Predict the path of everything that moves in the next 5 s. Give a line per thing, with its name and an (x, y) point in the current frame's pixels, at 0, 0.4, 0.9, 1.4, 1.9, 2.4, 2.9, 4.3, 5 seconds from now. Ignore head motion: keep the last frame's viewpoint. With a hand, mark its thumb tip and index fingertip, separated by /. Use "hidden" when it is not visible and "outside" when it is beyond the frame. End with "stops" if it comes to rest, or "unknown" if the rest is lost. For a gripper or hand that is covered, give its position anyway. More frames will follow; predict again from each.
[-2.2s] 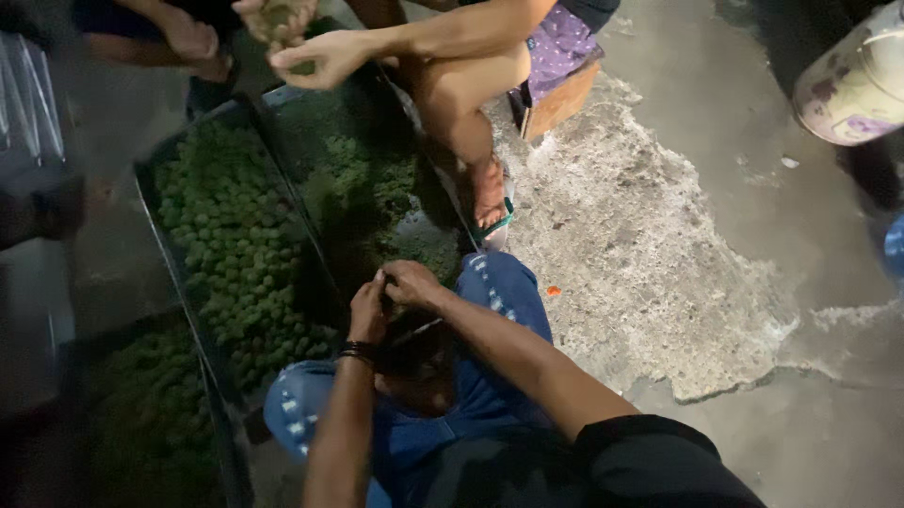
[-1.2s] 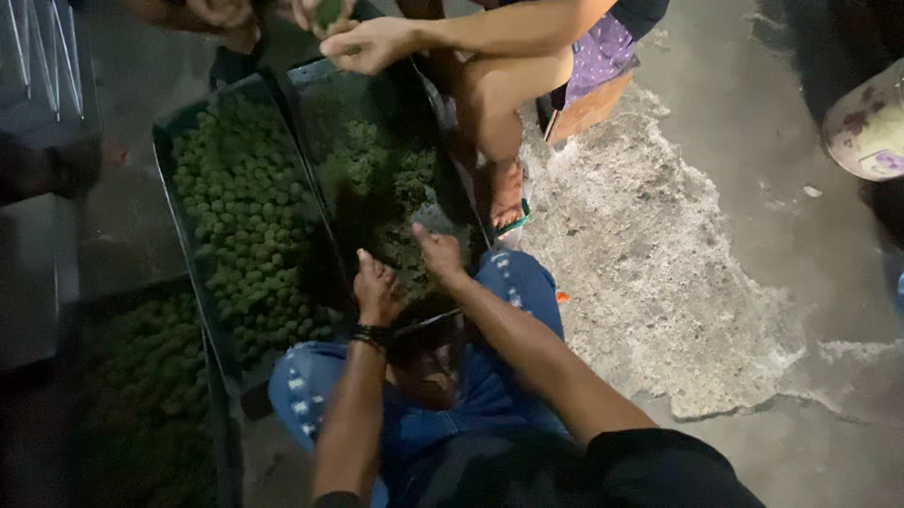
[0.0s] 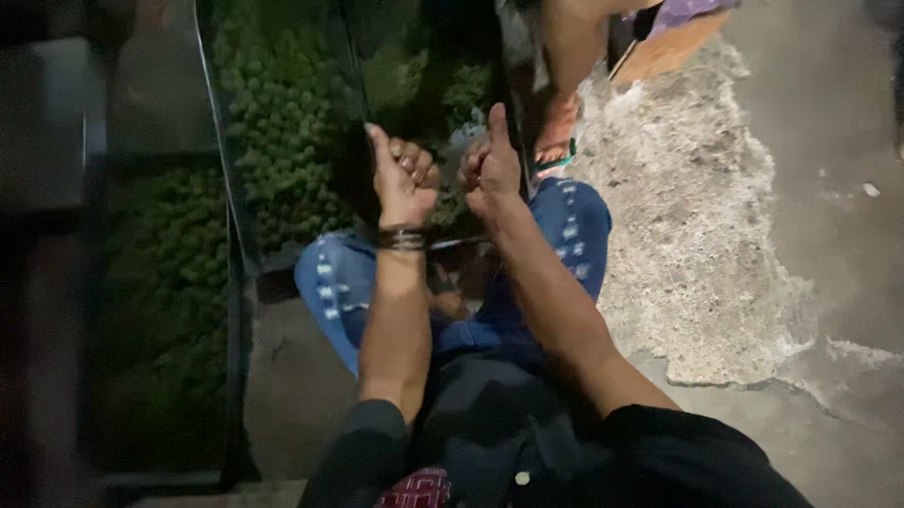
green dough ball: hidden (405, 163) (410, 166) (407, 153) (410, 157) (416, 153) (417, 151) (418, 170) (343, 187)
green dough ball: hidden (474, 153) (476, 155) (468, 148) (471, 146) (476, 141) (476, 137) (469, 157) (385, 161)
left hand: (367, 128)/(395, 150) (380, 132)/(396, 147) (368, 140)/(398, 160) (379, 127)/(398, 128) (389, 123)/(404, 128) (393, 122)/(415, 125) (397, 124)/(410, 118) (384, 150)/(407, 137) (296, 196)/(321, 178)
right hand: (502, 111)/(488, 150) (482, 118)/(468, 129) (484, 128)/(474, 137) (473, 109)/(466, 123) (477, 113)/(469, 119) (486, 106)/(473, 111) (483, 111)/(475, 107) (484, 119)/(468, 142) (397, 135)/(388, 139)

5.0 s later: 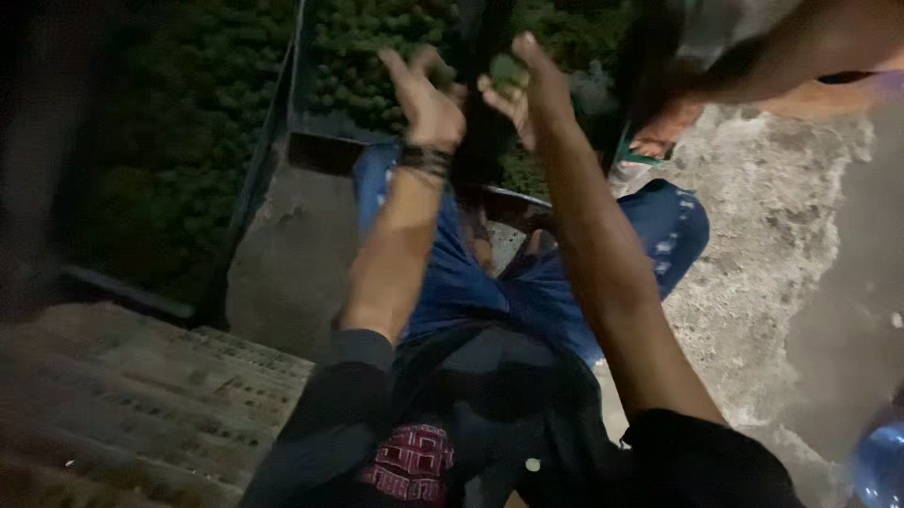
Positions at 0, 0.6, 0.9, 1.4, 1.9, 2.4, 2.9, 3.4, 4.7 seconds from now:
left hand: (389, 60)/(422, 53) (540, 111)/(541, 108) (476, 87)/(473, 60) (464, 78)/(459, 48) (478, 90)/(468, 54) (544, 69)/(545, 73) (539, 76)/(540, 98) (524, 82)/(531, 102) (467, 140)/(472, 153)
right hand: (538, 48)/(519, 46) (550, 161)/(552, 163) (529, 163)/(536, 161) (467, 162)/(465, 148) (507, 160)/(517, 168) (554, 106)/(560, 82) (523, 106)/(529, 83) (550, 129)/(548, 121) (501, 151)/(516, 150)

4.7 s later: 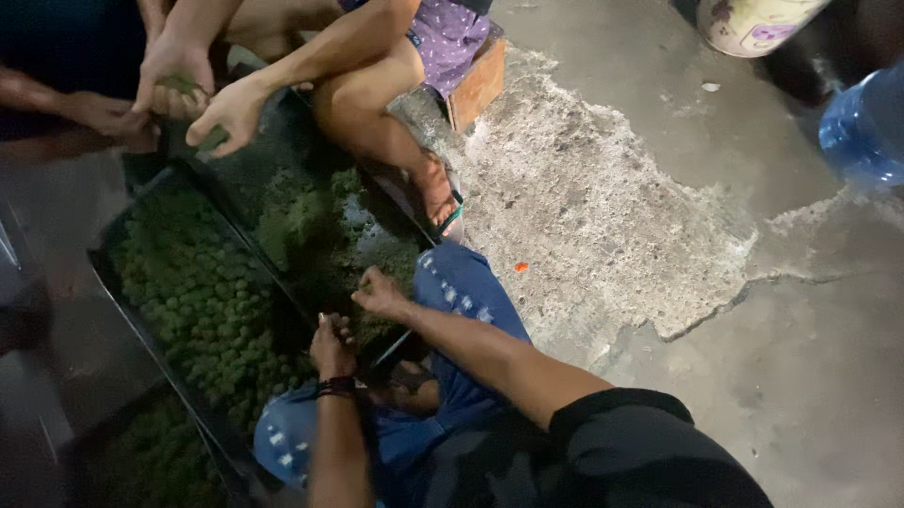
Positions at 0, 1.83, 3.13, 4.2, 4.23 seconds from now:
green dough ball: hidden hidden (287, 278) (261, 262) (260, 261)
green dough ball: hidden hidden (339, 247) (326, 235) (322, 233)
left hand: (321, 314)/(336, 315) (262, 277)/(297, 300) (241, 267)/(278, 288) (227, 266)/(266, 257) (224, 266)/(265, 262)
right hand: (351, 294)/(363, 280) (344, 221)/(355, 249) (325, 212)/(334, 238) (319, 199)/(317, 219) (315, 202)/(314, 217)

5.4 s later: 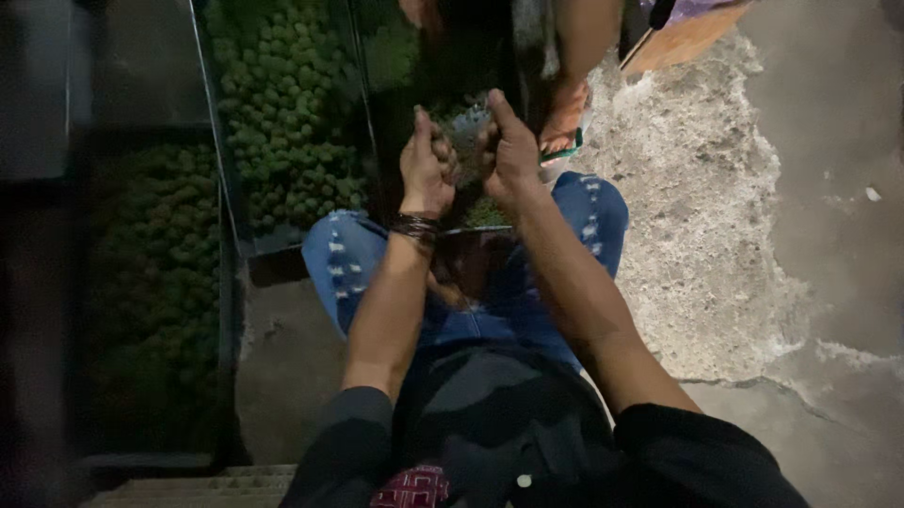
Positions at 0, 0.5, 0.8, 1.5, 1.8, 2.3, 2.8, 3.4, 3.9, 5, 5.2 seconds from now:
left hand: (422, 111)/(444, 121) (409, 104)/(434, 126) (409, 92)/(438, 109) (417, 100)/(438, 115) (397, 106)/(425, 144) (431, 132)/(443, 149) (417, 153)/(446, 177) (290, 127)/(286, 110) (447, 198)/(433, 192) (418, 172)/(407, 159) (410, 134)/(401, 118)
right hand: (492, 99)/(489, 114) (511, 87)/(494, 111) (509, 92)/(493, 101) (509, 93)/(494, 98) (493, 97)/(487, 131) (492, 113)/(488, 142) (472, 144)/(479, 176) (436, 96)/(424, 93) (462, 169)/(468, 177) (446, 170)/(449, 170) (455, 138)/(453, 139)

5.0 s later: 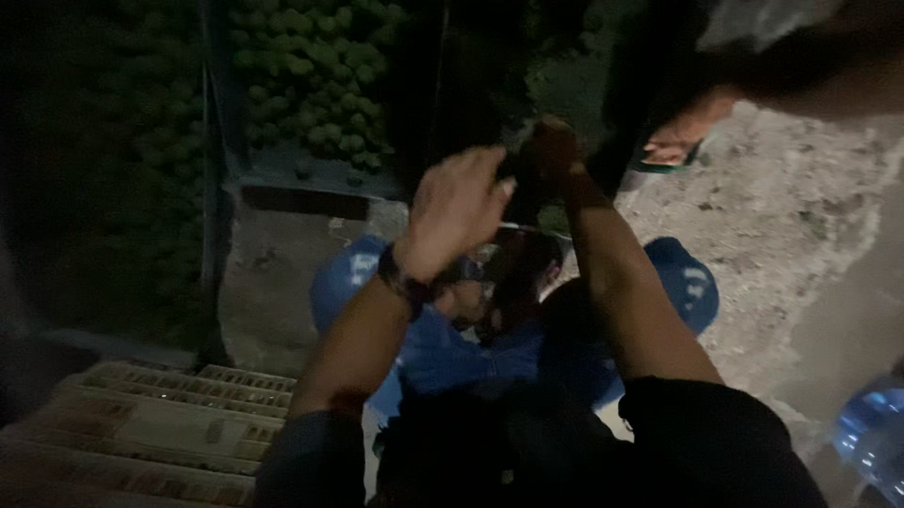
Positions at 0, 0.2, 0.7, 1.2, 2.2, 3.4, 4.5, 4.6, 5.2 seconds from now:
left hand: (510, 187)/(500, 151) (528, 139)/(522, 97) (563, 140)/(575, 144) (530, 136)/(535, 147) (541, 135)/(541, 145) (535, 158)/(539, 170) (528, 160)/(540, 173) (530, 158)/(542, 177) (529, 173)/(535, 218)
right hand: (523, 124)/(524, 120) (563, 112)/(558, 104) (558, 183)/(565, 156) (533, 173)/(541, 166) (561, 172)/(550, 160) (586, 167)/(576, 178) (602, 168)/(582, 166) (616, 166)/(587, 172) (614, 200)/(573, 229)

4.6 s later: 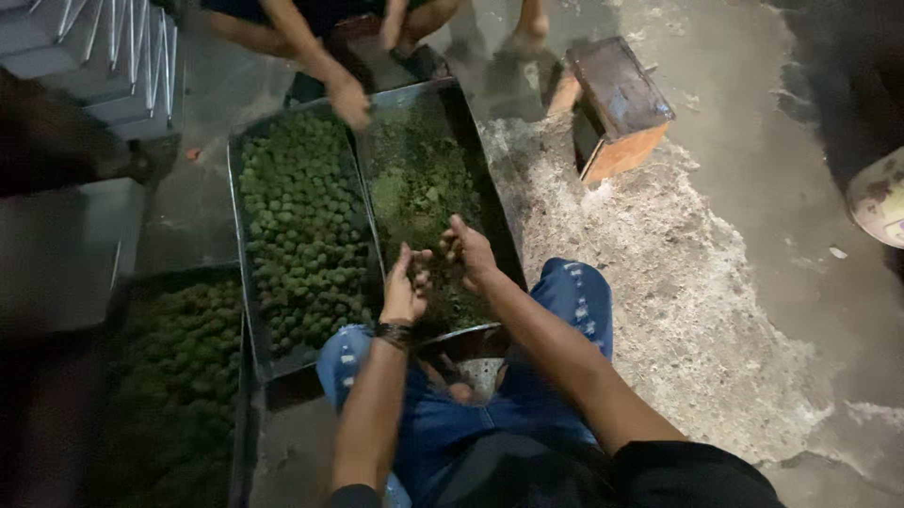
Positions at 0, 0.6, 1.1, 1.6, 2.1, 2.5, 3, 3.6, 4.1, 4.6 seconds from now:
green dough ball: (415, 275) hidden hidden (376, 224) hidden hidden hidden hidden hidden hidden
green dough ball: (453, 248) hidden hidden (446, 210) (451, 235) hidden hidden hidden hidden hidden
left hand: (404, 247)/(420, 254) (388, 243)/(411, 266) (371, 240)/(400, 262) (343, 206)/(372, 207) (371, 210)/(397, 227) (371, 210)/(397, 235) (372, 213)/(398, 227) (356, 218)/(385, 234) (358, 199)/(386, 215) (363, 196)/(389, 207)
right hand: (452, 222)/(446, 238) (439, 226)/(441, 261) (436, 214)/(439, 249) (447, 183)/(439, 184) (453, 185)/(452, 211) (455, 186)/(450, 221) (451, 189)/(443, 216) (440, 190)/(435, 225) (453, 170)/(448, 206) (457, 175)/(448, 202)

